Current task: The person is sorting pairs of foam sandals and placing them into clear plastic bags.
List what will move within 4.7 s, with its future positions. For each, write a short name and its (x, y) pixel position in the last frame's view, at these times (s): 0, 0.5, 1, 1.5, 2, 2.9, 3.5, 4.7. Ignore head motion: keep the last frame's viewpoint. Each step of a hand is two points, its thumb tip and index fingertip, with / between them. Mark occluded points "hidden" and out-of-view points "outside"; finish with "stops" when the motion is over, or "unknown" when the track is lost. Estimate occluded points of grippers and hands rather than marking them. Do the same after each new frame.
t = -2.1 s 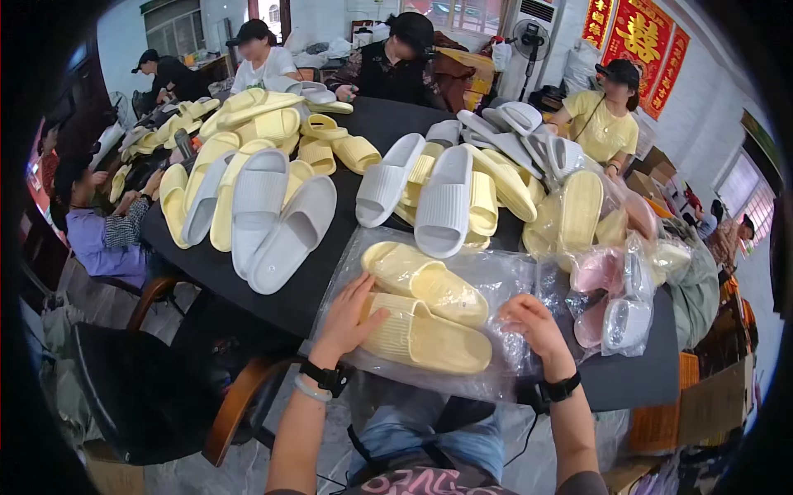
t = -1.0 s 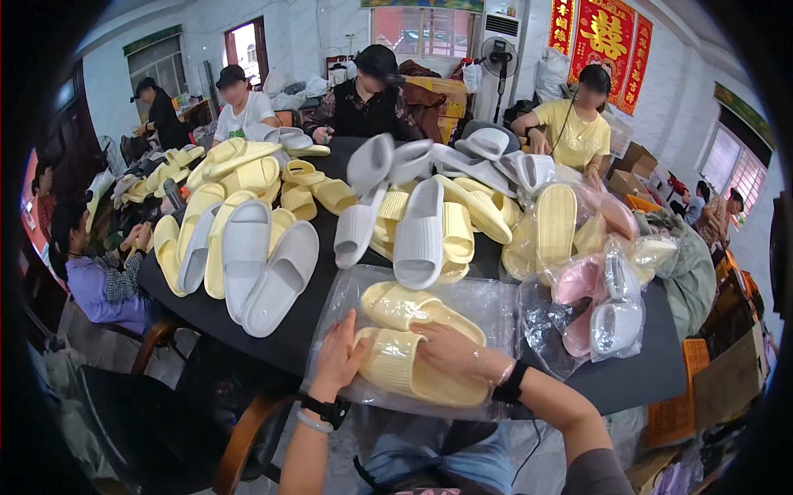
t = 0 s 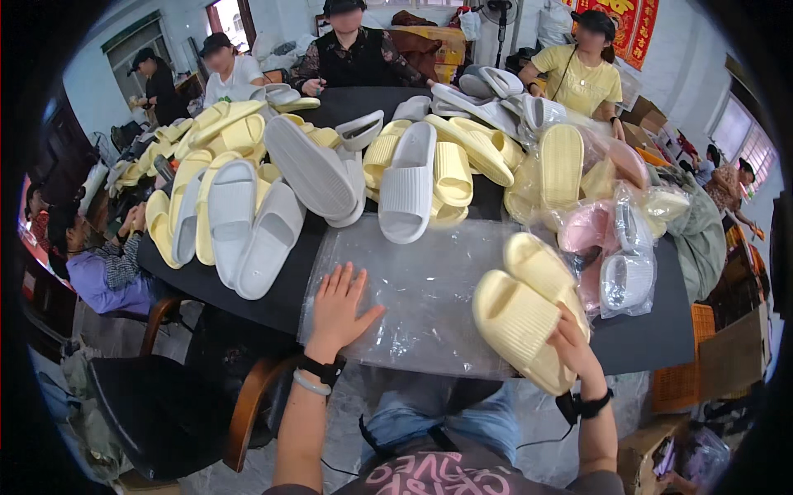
pair of yellow foam sandals: (530, 309) (526, 332) (471, 318) stops
grey ribbed foam sandal: (408, 182) (408, 182) (408, 182) (408, 182) (408, 182) (408, 182) (370, 159) (363, 151)
grey foam sandal: (311, 167) (311, 167) (311, 167) (311, 167) (310, 130) hidden hidden hidden
yellow ribbed foam sandal: (452, 173) (452, 173) (452, 173) (452, 173) (452, 173) (452, 173) (427, 158) (417, 138)
left hand: (380, 308)/(361, 270) (383, 311)/(362, 269) (375, 311)/(360, 269) (368, 234)/(331, 179) (331, 203)/(338, 168) (418, 218)/(449, 198) (395, 193)/(418, 179) (378, 334)/(378, 298)
right hand: (545, 332)/(537, 322) (530, 362)/(520, 332) (469, 332)/(473, 327) (466, 341)/(464, 325) (466, 345)/(464, 330) stops

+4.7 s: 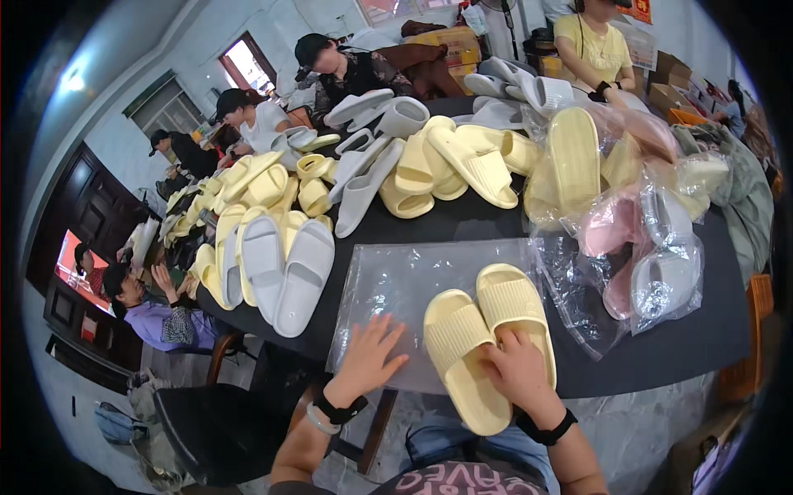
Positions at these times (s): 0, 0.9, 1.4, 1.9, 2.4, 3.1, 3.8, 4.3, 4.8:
pair of yellow foam sandals: (489, 342) (455, 321) (447, 321) (416, 314) (322, 242) (298, 211) stops
grey ribbed foam sandal: (305, 277) (305, 277) (305, 277) (305, 277) (308, 269) (313, 256) (290, 265) (270, 259) (263, 260)
left hand: (405, 359)/(402, 326) (407, 357)/(397, 324) (456, 360)/(453, 328) (426, 336)/(417, 310) (321, 248)/(317, 232) (347, 282)/(336, 245) (301, 294)/(287, 264) (281, 292)/(268, 261) (275, 285)/(263, 261)
right hand: (486, 366)/(485, 354) (454, 346)/(452, 316) (508, 347)/(516, 318) (507, 352)/(508, 329) (503, 354)/(504, 331) (502, 355)/(506, 332) (504, 356)/(506, 332) stops

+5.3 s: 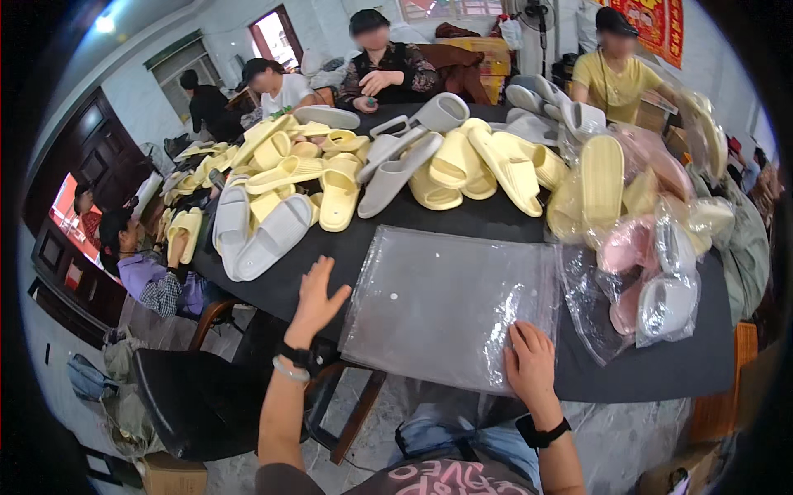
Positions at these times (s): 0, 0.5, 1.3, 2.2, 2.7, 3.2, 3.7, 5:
pair of grey foam sandals: (669, 285) (669, 285) (669, 285) (659, 289) (556, 275) (465, 304) (462, 300) (453, 300)
clear plastic bag with pink strip: (629, 291) (629, 291) (629, 291) (624, 291) (547, 280) (464, 306) (460, 310) (455, 309)
left hand: (346, 290)/(329, 260) (375, 317)/(363, 289) (412, 326)/(403, 297) (412, 329)/(399, 298) (422, 329)/(410, 298) (427, 342)/(417, 302) (359, 305)/(357, 291) (351, 318)/(346, 296)
right hand: (510, 350)/(516, 327) (513, 364)/(522, 332) (509, 345)/(523, 318) (673, 308)/(673, 313) (595, 307)/(598, 305) (465, 347)/(476, 320) (505, 379)/(528, 338) (519, 383)/(515, 377)

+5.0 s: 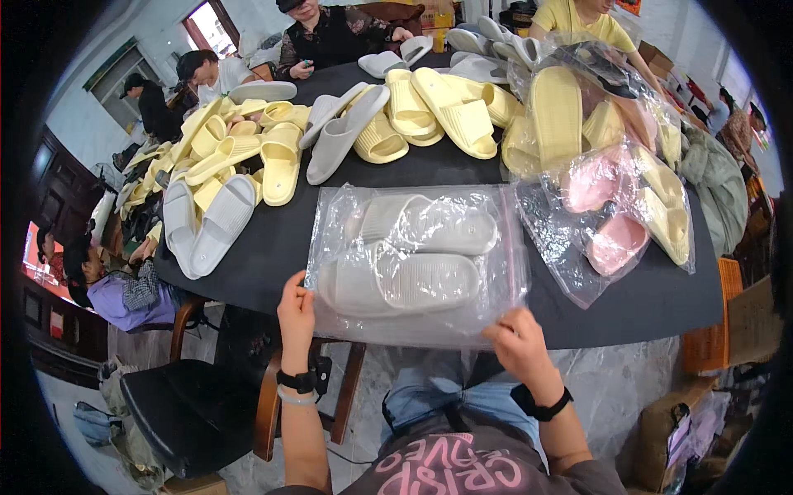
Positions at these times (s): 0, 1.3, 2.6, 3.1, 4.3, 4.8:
pair of grey foam sandals: (411, 256) (408, 257) (415, 254) (414, 254) (433, 247) (550, 275)
left hand: (309, 293)/(300, 271) (338, 246)/(335, 228) (331, 245)/(334, 228) (340, 246)/(343, 230) (355, 251)/(350, 233) (363, 263)/(337, 233)
right hand: (496, 338)/(490, 333) (528, 274)/(502, 261) (518, 206)/(509, 181) (503, 258)/(501, 235) (451, 265)/(447, 262) (566, 295)/(562, 290)

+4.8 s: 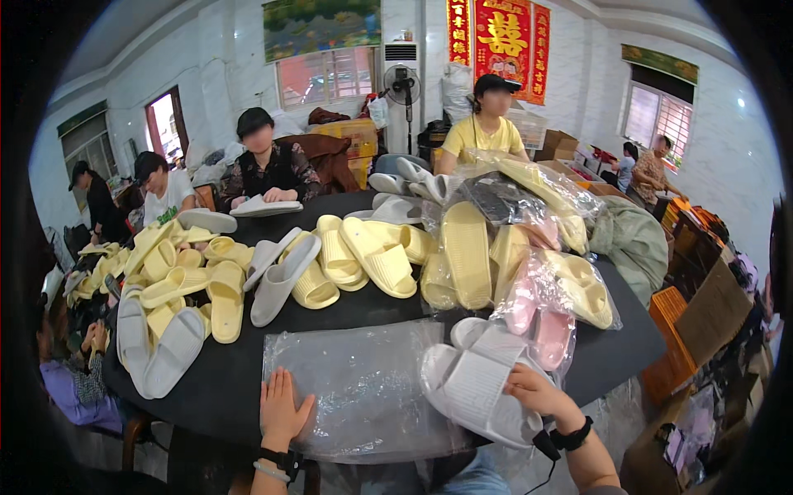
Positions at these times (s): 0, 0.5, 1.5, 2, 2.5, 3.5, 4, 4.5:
pair of grey foam sandals: (483, 381) (543, 354) (420, 397) (420, 386) (421, 374) (378, 383) stops
left hand: (312, 398)/(285, 372) (316, 393)/(289, 366) (281, 344)/(268, 328) (286, 321)/(282, 317) (327, 381)/(316, 362) (295, 405)/(282, 379) (271, 399)/(260, 381) (291, 405)/(273, 373)
right hand: (501, 392)/(497, 390) (502, 415)/(490, 400) (421, 409)/(417, 394) (433, 393)/(428, 377) (433, 385)/(426, 369) (431, 423)/(428, 390) (424, 423)/(430, 396) (420, 416)/(421, 398)

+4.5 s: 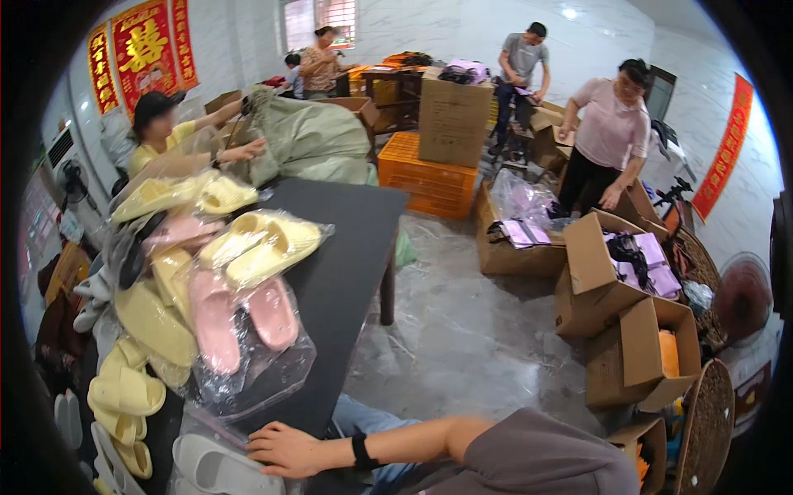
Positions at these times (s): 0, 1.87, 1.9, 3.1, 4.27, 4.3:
left hand: outside (254, 493)/(237, 477) (255, 494)/(237, 479) outside/(236, 477) outside outside
right hand: (266, 471)/(253, 457) (584, 304)/(583, 299) (595, 299)/(594, 292) (445, 336)/(436, 338) (364, 422)/(363, 420) (356, 417)/(355, 415)

